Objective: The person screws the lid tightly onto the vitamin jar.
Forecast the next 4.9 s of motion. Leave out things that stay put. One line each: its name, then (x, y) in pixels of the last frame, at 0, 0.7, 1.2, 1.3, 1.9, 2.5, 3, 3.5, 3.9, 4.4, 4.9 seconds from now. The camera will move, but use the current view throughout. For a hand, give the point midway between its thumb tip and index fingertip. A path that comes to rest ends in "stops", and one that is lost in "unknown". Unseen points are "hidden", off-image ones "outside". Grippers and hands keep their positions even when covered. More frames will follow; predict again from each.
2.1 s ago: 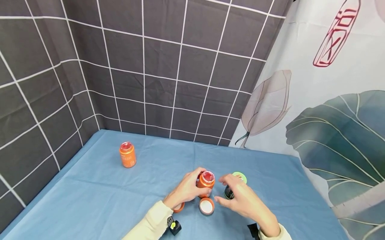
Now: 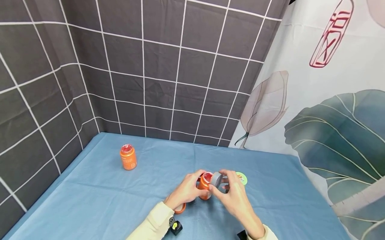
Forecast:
gray jar lid with orange inner rim: (218, 181) (211, 177) stops
right hand: (216, 180) (211, 177) (209, 178) (209, 177) (208, 176) (211, 176) (210, 175) (210, 175) (212, 175) stops

